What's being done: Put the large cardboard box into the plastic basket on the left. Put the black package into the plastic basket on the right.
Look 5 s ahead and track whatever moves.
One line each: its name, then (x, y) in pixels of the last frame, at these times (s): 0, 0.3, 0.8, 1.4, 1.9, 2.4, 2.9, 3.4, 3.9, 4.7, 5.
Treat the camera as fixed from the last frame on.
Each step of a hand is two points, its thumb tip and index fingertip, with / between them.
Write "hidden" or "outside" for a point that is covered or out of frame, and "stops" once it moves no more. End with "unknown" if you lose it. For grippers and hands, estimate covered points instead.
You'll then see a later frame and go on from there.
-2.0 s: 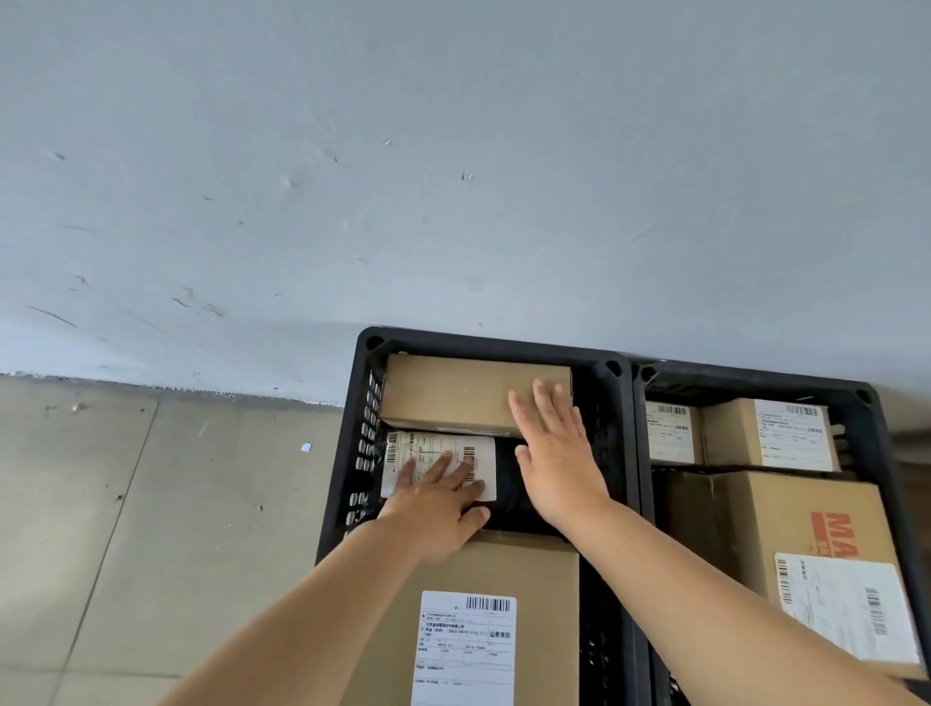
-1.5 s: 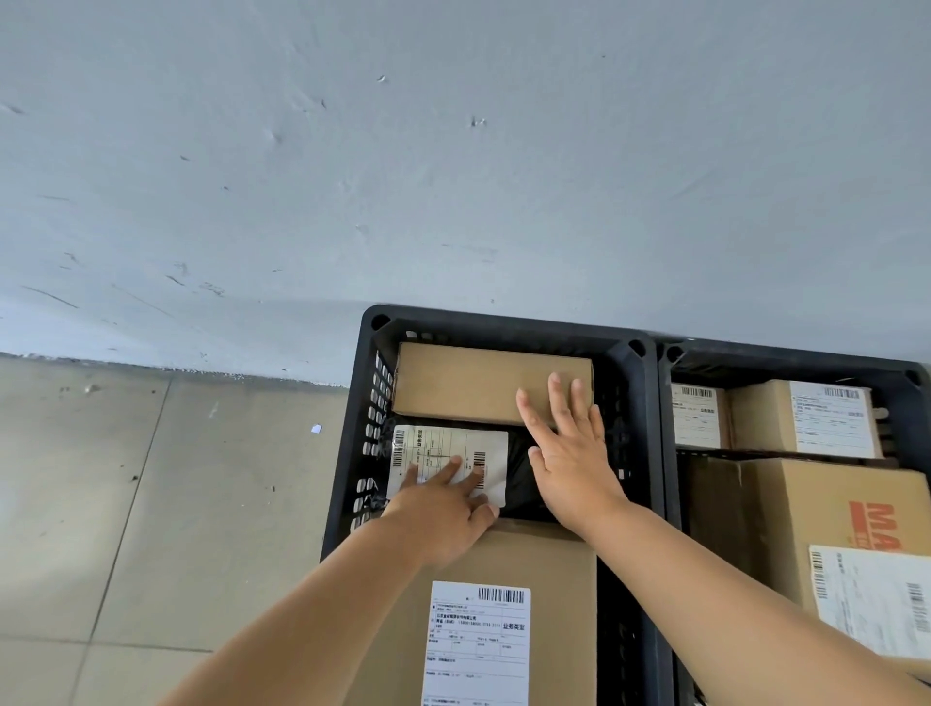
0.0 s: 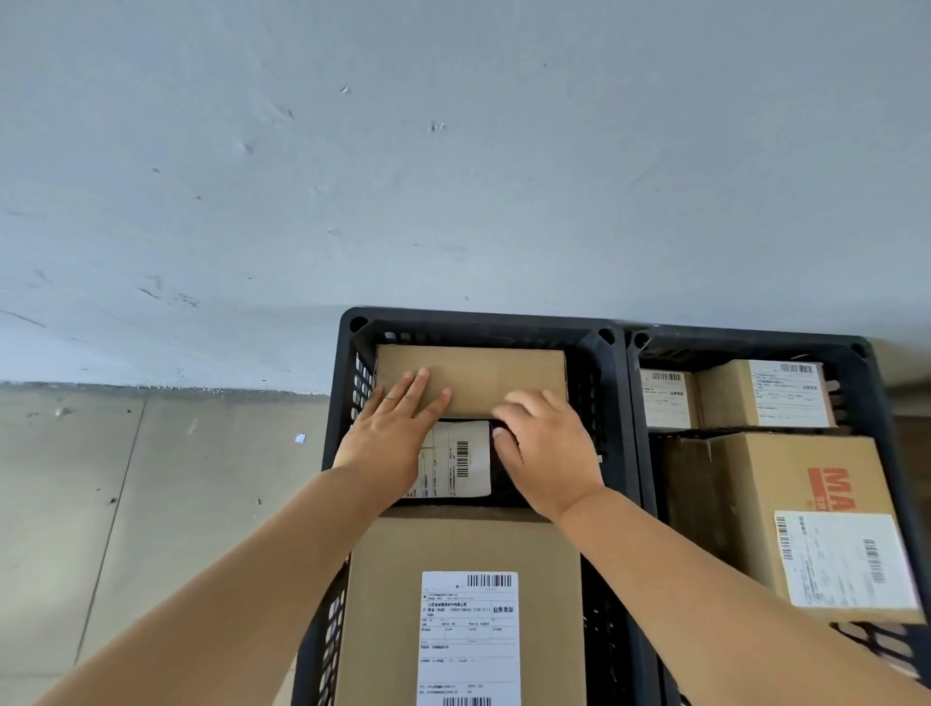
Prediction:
left hand: (402, 436)/(447, 372) (438, 480)/(443, 430) (567, 566)/(558, 490) outside unknown
right hand: (498, 423)/(494, 425) (529, 451)/(508, 399) (705, 621)/(682, 535) unknown

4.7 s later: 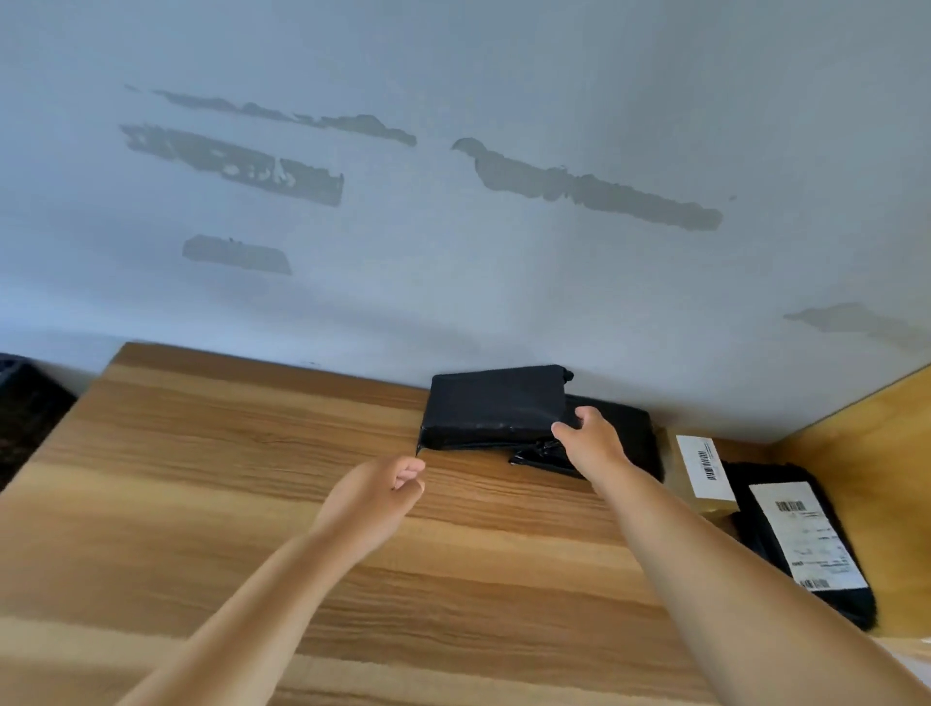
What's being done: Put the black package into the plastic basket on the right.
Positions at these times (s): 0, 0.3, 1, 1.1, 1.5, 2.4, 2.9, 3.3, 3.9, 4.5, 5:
black plastic package with white label: (495, 408) (495, 406) (522, 427) (534, 424) (562, 380) (620, 279) (574, 254) (666, 205) (609, 285) (230, 457) outside
left hand: (421, 475)/(425, 455) (419, 490)/(420, 469) (460, 447)/(430, 379) (484, 437)/(444, 364) (567, 422)/(559, 369) (546, 358)/(604, 222) (571, 278)/(544, 207) (633, 283)/(712, 92) (600, 357)/(617, 296) outside/(3, 676) unknown
right hand: (558, 423)/(579, 408) (543, 403)/(569, 407) (595, 367)/(606, 352) (618, 346)/(625, 329) (733, 234)/(727, 197) (854, 299)/(772, 294) (792, 430)/(735, 244) (760, 429)/(800, 255) (710, 453)/(725, 341) (301, 683)/(273, 559) unknown

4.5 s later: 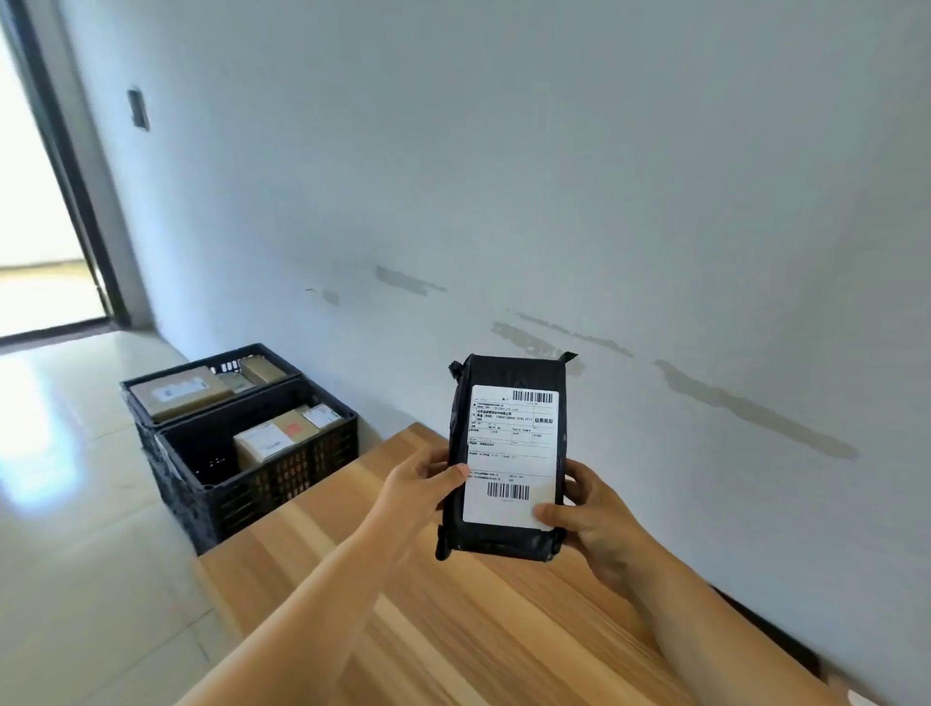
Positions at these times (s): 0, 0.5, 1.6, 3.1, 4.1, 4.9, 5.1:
black plastic package with white label: (506, 456) (177, 428) (44, 365) (220, 389) (256, 418) (257, 438) (258, 439)
left hand: (464, 470)/(466, 455) (125, 470)/(122, 436) outside (203, 381)/(211, 383) (225, 421)/(251, 413) (237, 445)/(264, 428) (237, 446)/(265, 429)
right hand: (533, 515)/(540, 465) (194, 481)/(214, 436) (58, 388)/(76, 379) (194, 400)/(222, 397) (234, 436)/(240, 429) (257, 426)/(282, 421) (257, 426)/(283, 422)

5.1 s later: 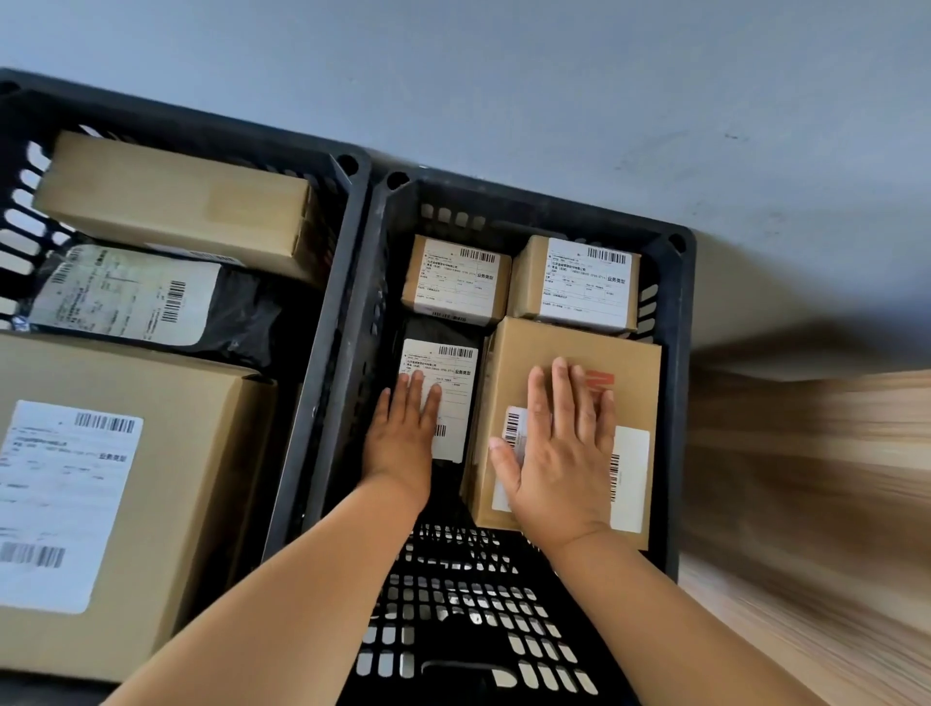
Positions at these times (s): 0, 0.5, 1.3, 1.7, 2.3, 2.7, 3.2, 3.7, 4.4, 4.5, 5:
left hand: (410, 454)/(435, 378) (416, 467)/(458, 377) (384, 440)/(436, 359) (763, 628)/(740, 544) unknown
right hand: (499, 432)/(544, 371) (501, 434)/(543, 374) (591, 496)/(618, 385) outside unknown

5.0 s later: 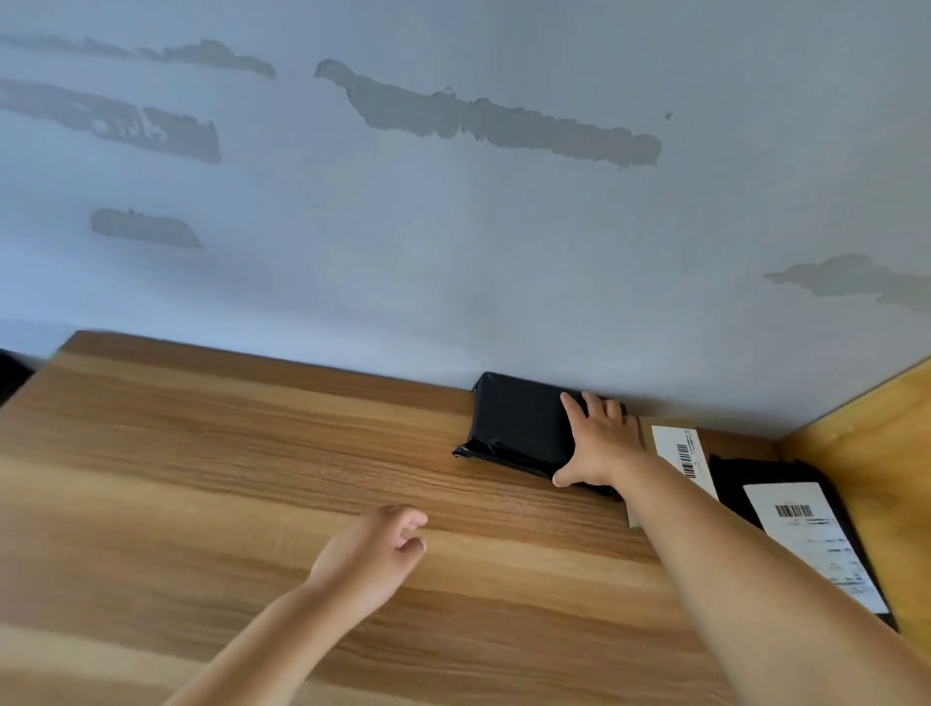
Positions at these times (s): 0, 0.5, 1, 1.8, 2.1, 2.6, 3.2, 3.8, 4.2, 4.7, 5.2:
black plastic package with white label: (538, 428) (476, 480) (383, 348) (171, 75) (177, 71) (154, 142) outside (250, 430) (173, 110) (294, 183) (14, 417)
left hand: (424, 526)/(431, 500) (394, 541)/(402, 509) (315, 392)/(301, 380) outside unknown
right hand: (557, 481)/(566, 390) (476, 529)/(537, 474) (312, 443)/(467, 388) unknown

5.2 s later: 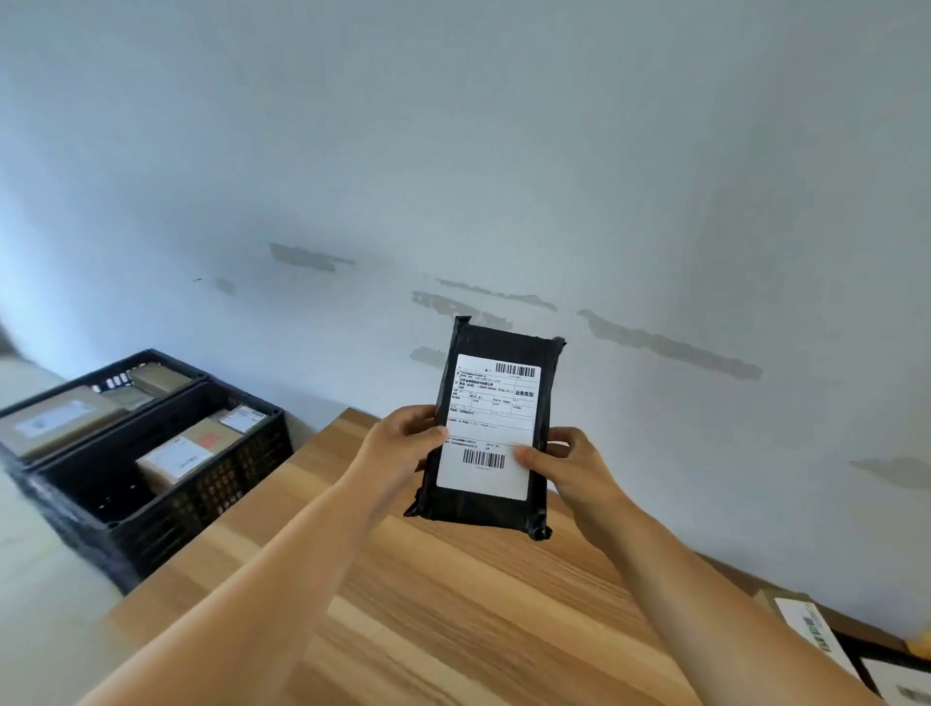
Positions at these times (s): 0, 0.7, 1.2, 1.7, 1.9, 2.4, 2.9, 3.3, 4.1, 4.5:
black plastic package with white label: (490, 428) outside outside outside outside (42, 365) (94, 382) (124, 400) (154, 426) (158, 437)
left hand: (445, 430)/(455, 415) outside outside outside outside outside/(27, 361) (66, 387)/(93, 380) (100, 405)/(123, 399) (120, 442)/(153, 421) (124, 454)/(160, 434)
right hand: (513, 446)/(534, 433) outside/(50, 463) outside outside outside (42, 387)/(61, 374) (64, 399)/(104, 379) (105, 418)/(135, 407) (136, 450)/(149, 439) (148, 463)/(177, 449)

